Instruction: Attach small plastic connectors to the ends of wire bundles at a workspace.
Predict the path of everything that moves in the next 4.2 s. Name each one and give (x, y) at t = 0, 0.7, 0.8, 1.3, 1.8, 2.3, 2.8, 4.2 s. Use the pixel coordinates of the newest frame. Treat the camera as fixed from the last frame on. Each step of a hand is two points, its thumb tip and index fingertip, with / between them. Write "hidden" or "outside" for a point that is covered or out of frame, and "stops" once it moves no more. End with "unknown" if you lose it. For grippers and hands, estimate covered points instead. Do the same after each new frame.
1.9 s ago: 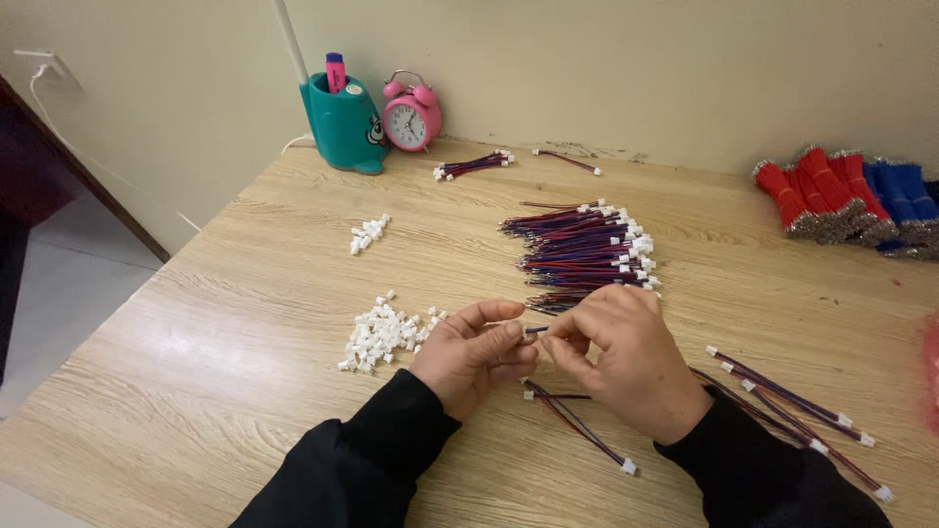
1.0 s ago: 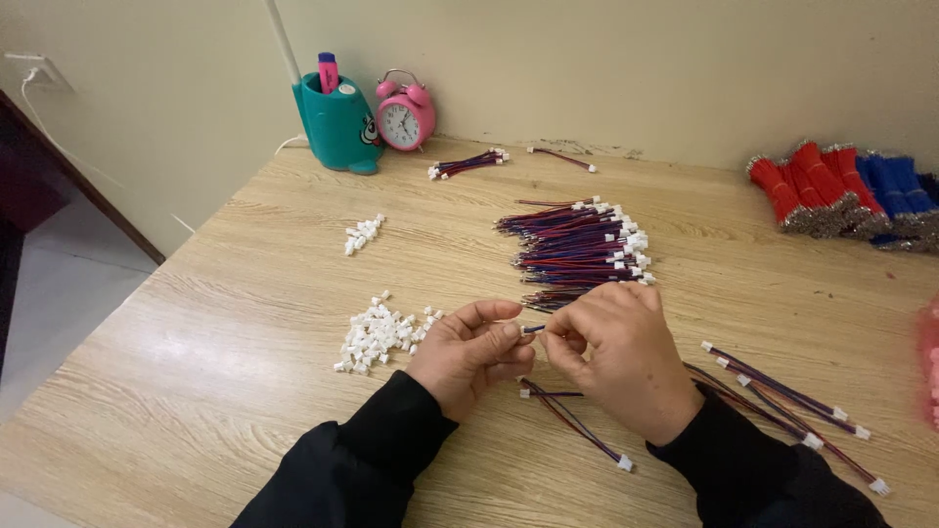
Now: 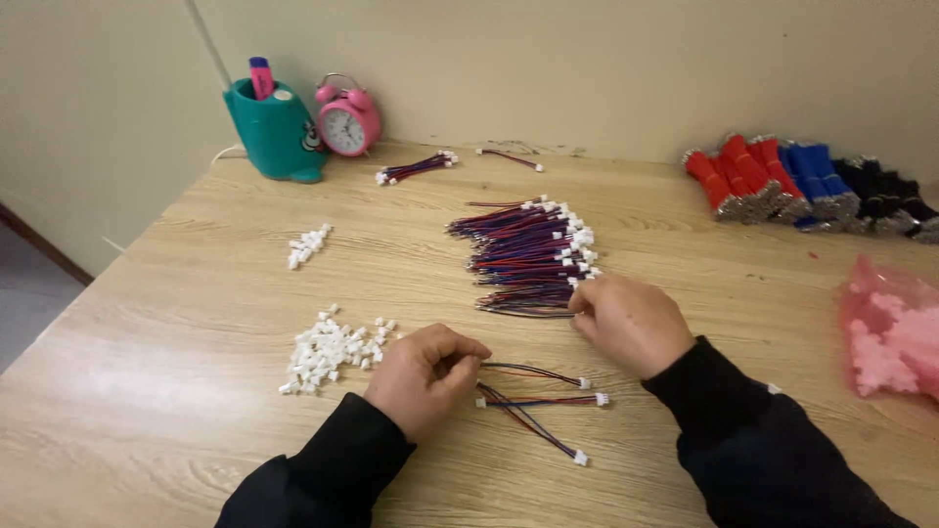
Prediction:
red, blue and black cable: (531, 314) (503, 342) (503, 355) (513, 339) (500, 349) (515, 331) (508, 331) (520, 352)
small white plastic connector: (478, 362) (475, 380) (475, 383) (472, 397) stops
left hand: (469, 359)/(487, 358) (497, 359)/(490, 302) (507, 366)/(502, 312) (481, 343)/(482, 352) (492, 355)/(492, 374) (470, 333)/(477, 328) (475, 337)/(476, 344) (415, 340)/(407, 337)
right hand: (579, 317)/(579, 317) (544, 349)/(530, 333) (533, 359)/(519, 341) (545, 343)/(540, 335) (499, 356)/(491, 351) (517, 330)/(524, 344) (511, 332)/(512, 339) (503, 348)/(511, 363)

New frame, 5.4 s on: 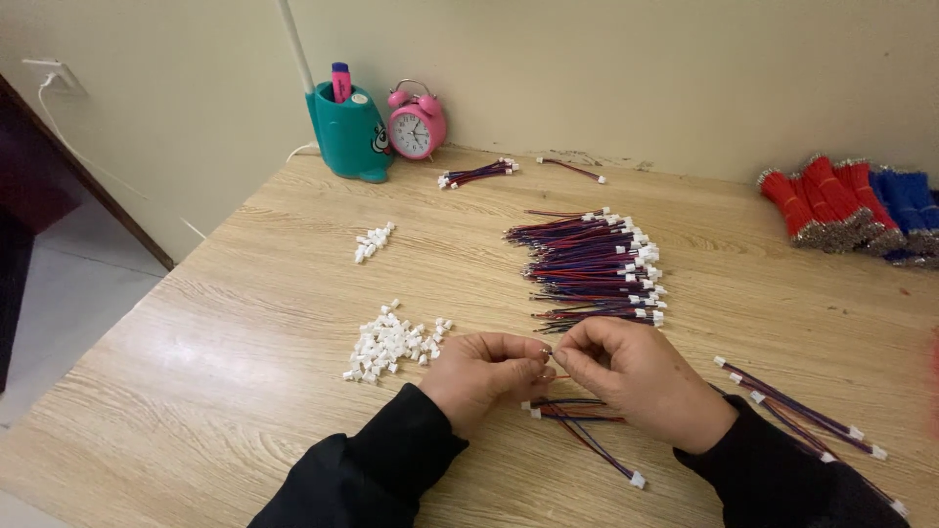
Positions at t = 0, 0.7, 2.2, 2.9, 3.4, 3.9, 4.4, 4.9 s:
red, blue and black cable: (568, 362) (568, 361) (568, 367) (564, 366) (562, 354) stops
left hand: (541, 365)/(541, 356) (541, 353)/(542, 352) (535, 355)/(532, 337) (538, 362)/(534, 347) (528, 350)/(523, 332) (524, 341)/(519, 322) (526, 343)/(522, 327) (525, 346)/(521, 331)

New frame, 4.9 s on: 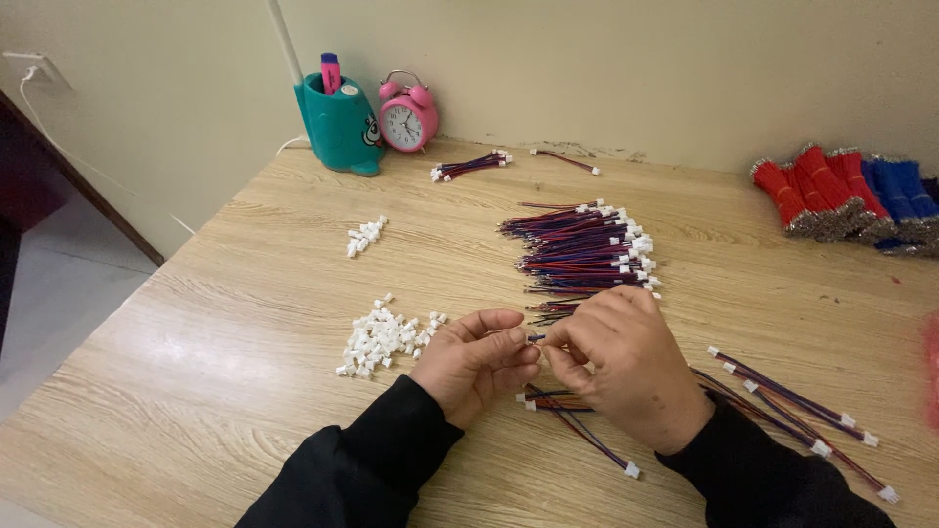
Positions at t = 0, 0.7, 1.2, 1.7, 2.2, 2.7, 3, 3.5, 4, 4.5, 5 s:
red, blue and black cable: (555, 340) (553, 339) (552, 341) (550, 344) (576, 360) (578, 376) stops
red, blue and black cable: hidden hidden hidden hidden hidden (589, 319) (585, 318) (576, 317) (552, 280) (570, 323) (572, 332)
left hand: (520, 337)/(516, 322) (519, 336)/(512, 319) (523, 339)/(518, 325) (524, 339)/(517, 330) (523, 342)/(524, 324) (527, 360)/(536, 348) (559, 353)/(564, 326) (551, 324)/(563, 300) (562, 290)/(571, 284) (572, 335)/(575, 337) (562, 334)/(575, 336)
right hand: (551, 341)/(558, 352) (539, 341)/(551, 345) (542, 342)/(556, 353) (538, 344)/(550, 357) (621, 301)/(614, 291) (638, 327)/(639, 316) (621, 337)/(617, 323) (606, 339)/(617, 332) (606, 346)/(601, 315) (579, 309)/(568, 304) (584, 329)/(574, 321)

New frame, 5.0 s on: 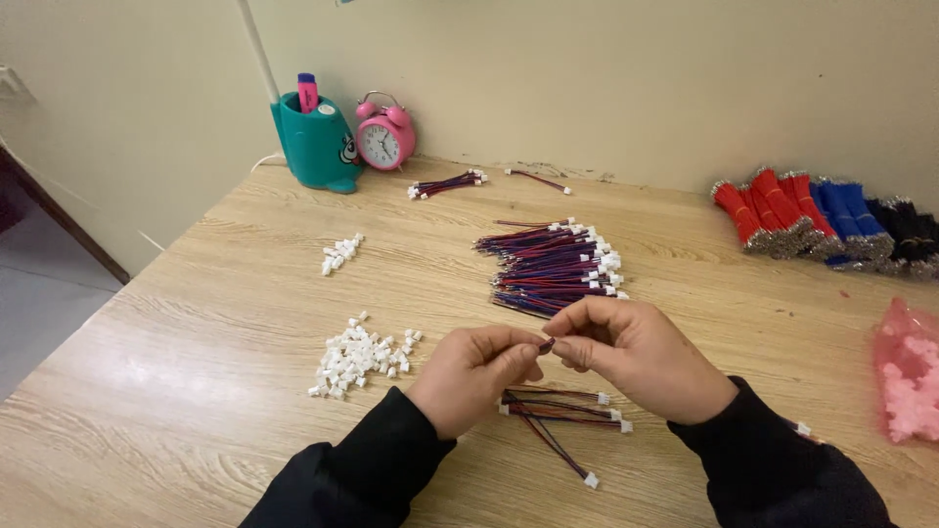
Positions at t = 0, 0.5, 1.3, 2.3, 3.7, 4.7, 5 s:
red, blue and black cable: (544, 348) (550, 320) (563, 345) (538, 338) (553, 356) (547, 362) (548, 362)
small white plastic connector: hidden hidden hidden hidden (490, 307) (517, 345) (519, 346)
left hand: (534, 350)/(547, 351) (496, 331)/(495, 344) (511, 334)/(518, 335) (515, 335)/(519, 346) (483, 308)/(492, 307) (508, 340)/(522, 331) (510, 343)/(524, 334)
right hand: (555, 344)/(546, 337) (608, 313)/(602, 308) (558, 345)/(555, 353) (546, 338)/(544, 331) (538, 351)/(541, 364) (539, 353)/(543, 368) (540, 354)/(547, 369)

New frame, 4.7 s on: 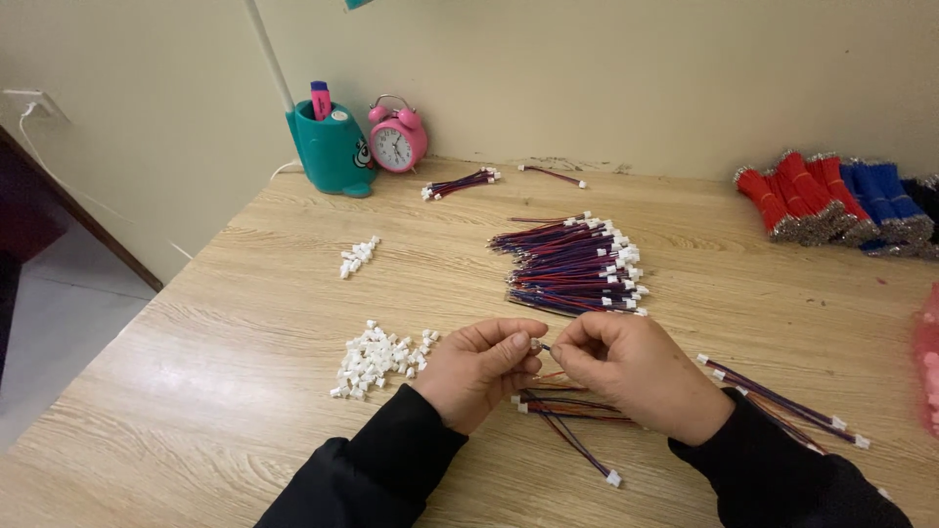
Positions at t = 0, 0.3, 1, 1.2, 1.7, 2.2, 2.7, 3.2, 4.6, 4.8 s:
left hand: (525, 339)/(539, 329) (527, 342)/(541, 332) (535, 347)/(539, 338) (532, 346)/(539, 338) (537, 348)/(546, 342) (541, 348)/(548, 345) (537, 346)/(544, 339) (527, 334)/(534, 327) stops
right hand: (556, 351)/(561, 366) (558, 352)/(565, 366) (562, 353)/(571, 362) (558, 353)/(566, 360) (565, 356)/(568, 367) (562, 350)/(565, 363) (560, 349)/(564, 365) (554, 343)/(548, 326) (563, 346)/(566, 353) (561, 344)/(564, 349)

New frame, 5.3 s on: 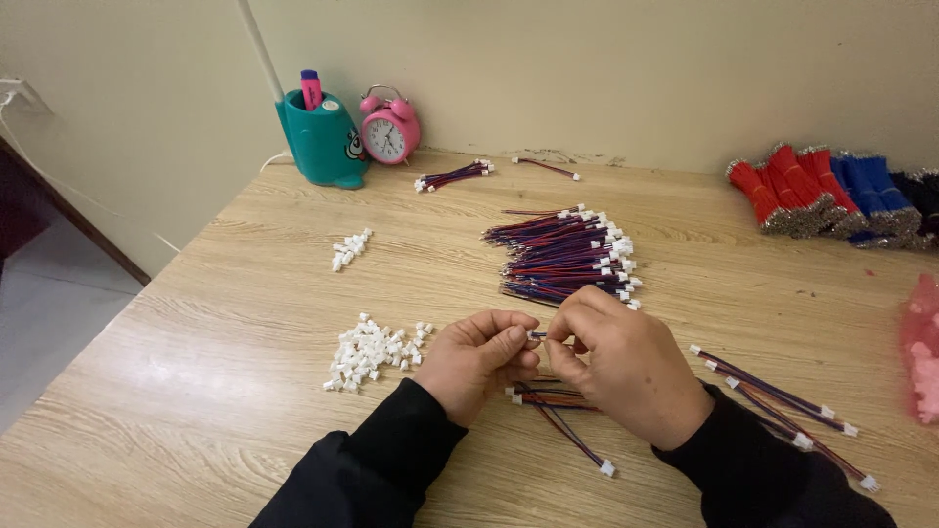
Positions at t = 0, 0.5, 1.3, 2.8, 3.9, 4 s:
red, blue and black cable: (562, 392) (562, 392) (562, 392) (581, 395) (566, 421) (566, 421)
red, blue and black cable: (552, 380) (552, 380) (552, 380) (581, 381) (560, 416) (560, 416)
red, blue and black cable: (555, 337) (554, 337) (549, 339) (590, 373) (578, 412) (578, 412)
red, blue and black cable: (575, 405) (575, 405) (575, 405) (584, 407) (570, 430) (570, 430)
left hand: (523, 331)/(531, 326) (522, 332)/(531, 325) (522, 330)/(529, 323) (572, 427)/(569, 382) (534, 365)/(542, 353) (532, 360)/(542, 349)
right hand: (555, 340)/(559, 344) (555, 337)/(558, 344) (545, 336)/(550, 344) (586, 323)/(595, 316) (596, 308)/(605, 306) (595, 312)/(607, 313)

